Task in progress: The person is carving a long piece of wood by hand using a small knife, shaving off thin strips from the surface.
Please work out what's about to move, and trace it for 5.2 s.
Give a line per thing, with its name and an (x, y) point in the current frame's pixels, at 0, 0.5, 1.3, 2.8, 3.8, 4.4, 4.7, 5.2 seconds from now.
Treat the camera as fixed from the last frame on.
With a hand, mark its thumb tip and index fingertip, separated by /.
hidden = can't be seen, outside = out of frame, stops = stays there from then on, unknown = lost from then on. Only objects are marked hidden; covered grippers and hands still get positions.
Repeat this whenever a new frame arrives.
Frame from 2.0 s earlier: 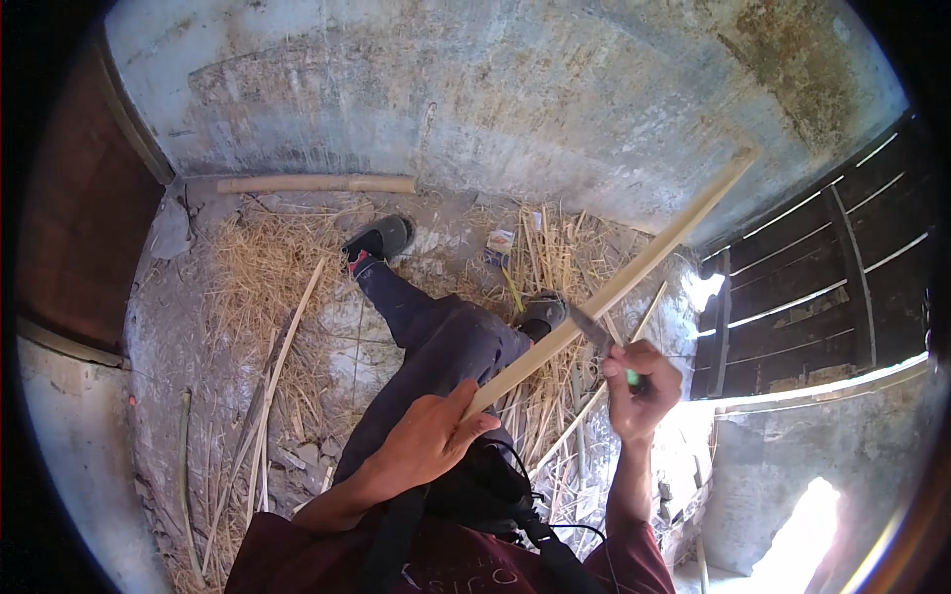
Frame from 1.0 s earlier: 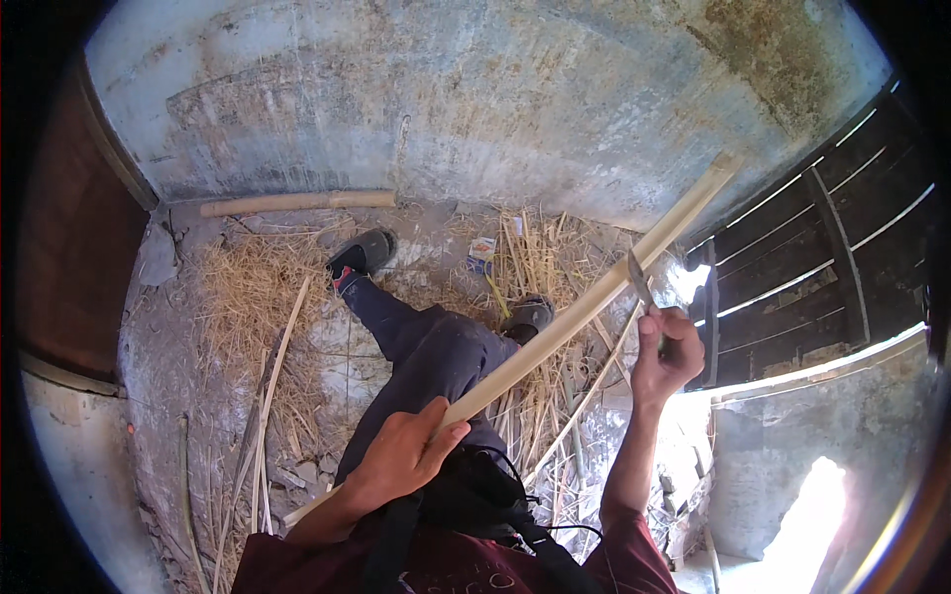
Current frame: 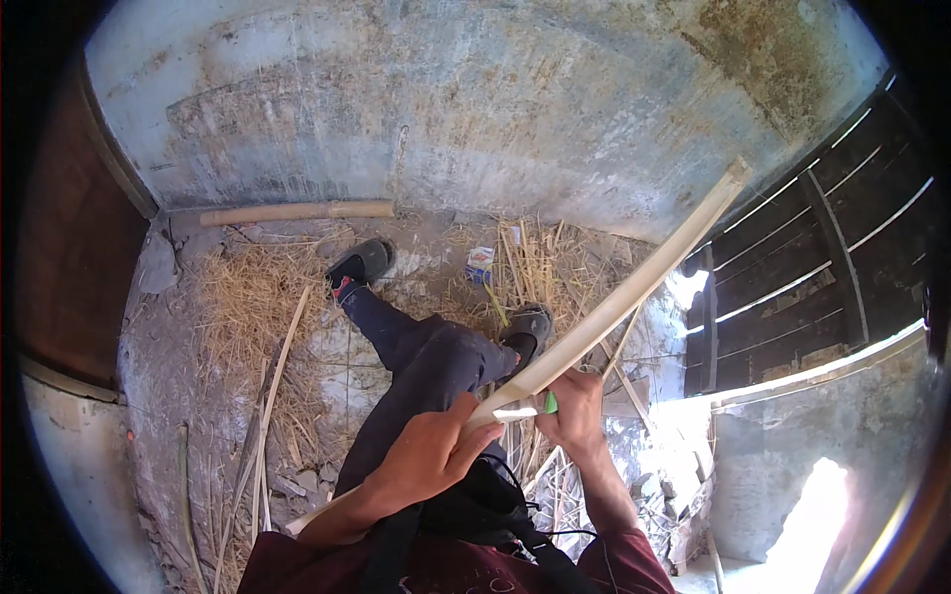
long pale bamboo slat: (553, 364) (564, 367) (568, 366) (561, 366) (548, 367) (522, 393) (518, 386) (517, 396)
small green-handled knife: (535, 407) (562, 389) (549, 407) (603, 347) (622, 327) (684, 284) (659, 284) (681, 284)
left hand: (499, 429)/(473, 423) (504, 437)/(477, 426) (501, 441)/(474, 435) (492, 446)/(466, 441) (475, 448)/(448, 448) (454, 460)/(433, 459) stops
right hand: (541, 396)/(535, 378) (547, 390)/(552, 369) (543, 383)/(549, 377) (578, 339)/(583, 339) (621, 315)/(623, 300) (674, 279)/(673, 265) (659, 279)/(656, 278) (671, 277)/(679, 263)

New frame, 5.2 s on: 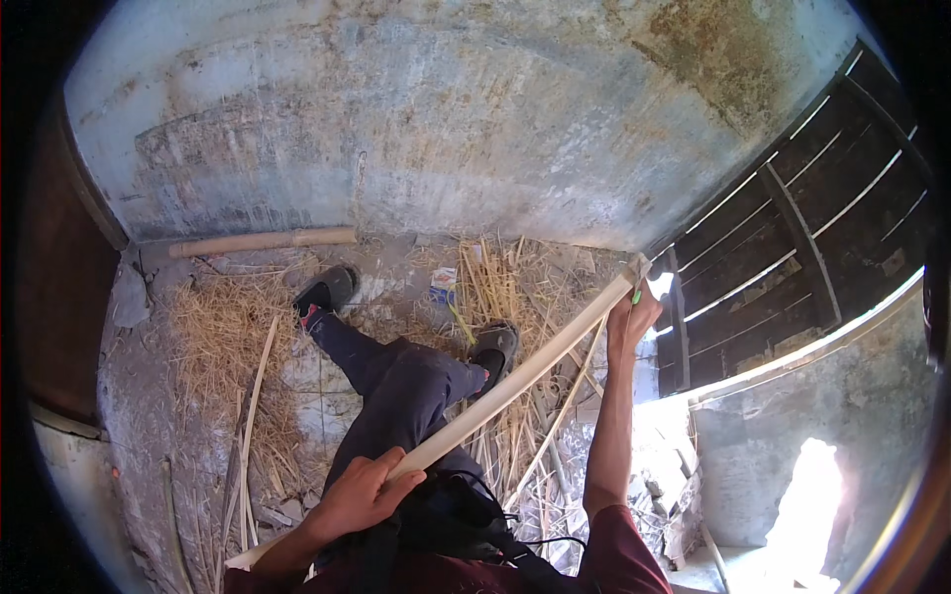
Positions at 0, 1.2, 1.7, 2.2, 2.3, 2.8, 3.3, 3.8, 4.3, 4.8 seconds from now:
long pale bamboo slat: (481, 411) (472, 408) (385, 366) (451, 360) (459, 361) (481, 369) (493, 373) (504, 376) stops
small green-handled knife: (637, 288) (703, 310) (628, 369) (551, 342) (516, 380) (469, 421) (513, 391) (514, 395) (488, 411) (531, 368)
left hand: (423, 478)/(403, 477) (394, 470)/(375, 465) (347, 432)/(334, 426) (419, 429)/(400, 424) (427, 432)/(410, 427) (453, 452)/(426, 427) (463, 443)/(429, 427) (466, 442)/(433, 429) (462, 439)/(429, 435) (458, 445)/(427, 440)
right hand: (627, 283)/(635, 268) (661, 290)/(663, 291) (623, 361)/(627, 361) (548, 361)/(564, 349) (507, 395)/(529, 376) (459, 437)/(485, 405) (493, 386)/(491, 376) (501, 379)/(500, 377) (488, 392)/(489, 384) (504, 378)/(507, 371)

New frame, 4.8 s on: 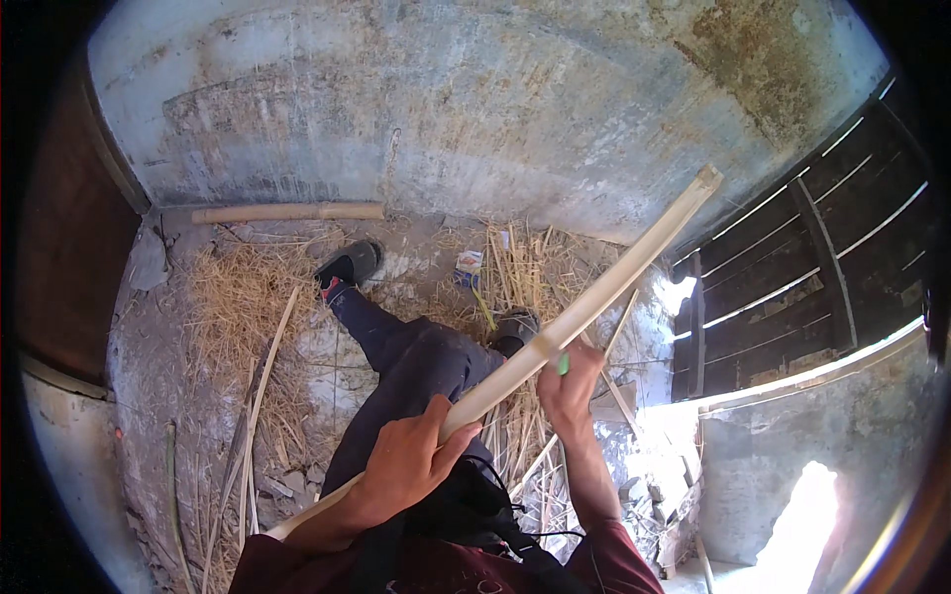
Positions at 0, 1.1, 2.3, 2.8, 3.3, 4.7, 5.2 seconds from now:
long pale bamboo slat: (532, 356) (529, 366) (523, 355) (520, 354) (521, 352) (512, 354) (508, 362)
small green-handled knife: (556, 356) (583, 338) (519, 386) (508, 392) (509, 386) (520, 369) (572, 330)
left hand: (476, 429)/(444, 422) (472, 441)/(441, 431) (464, 432)/(433, 424) (464, 432)/(432, 426) (463, 432)/(431, 425) (458, 436)/(426, 431) (449, 440)/(419, 437)
right hand: (528, 365)/(531, 357) (562, 339)/(560, 340) (515, 378)/(515, 371) (521, 369)/(530, 377) (516, 379)/(521, 373) (532, 357)/(533, 359) (560, 338)/(563, 343)

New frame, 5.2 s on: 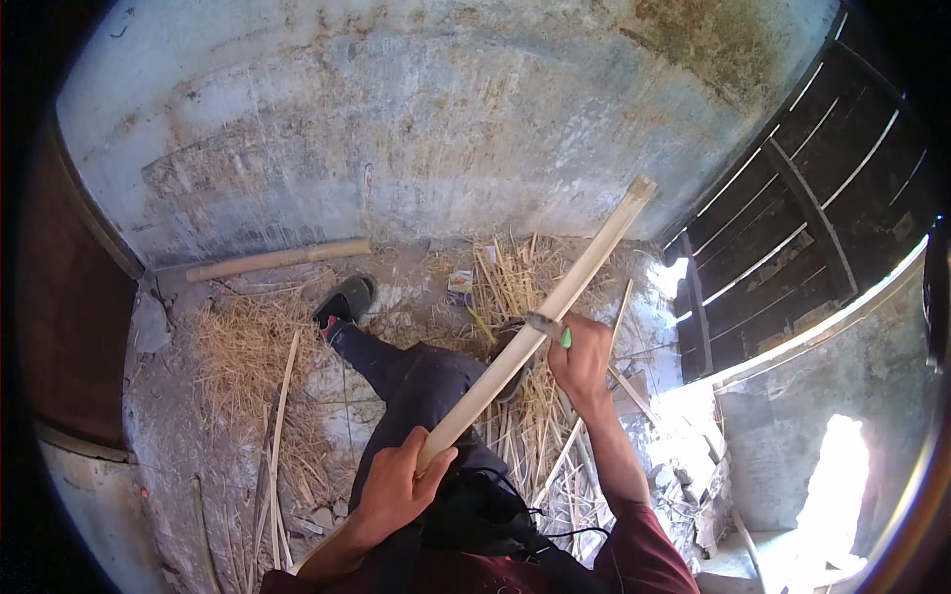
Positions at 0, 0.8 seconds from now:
right hand: (546, 343)/(551, 346) (562, 316)/(560, 316)

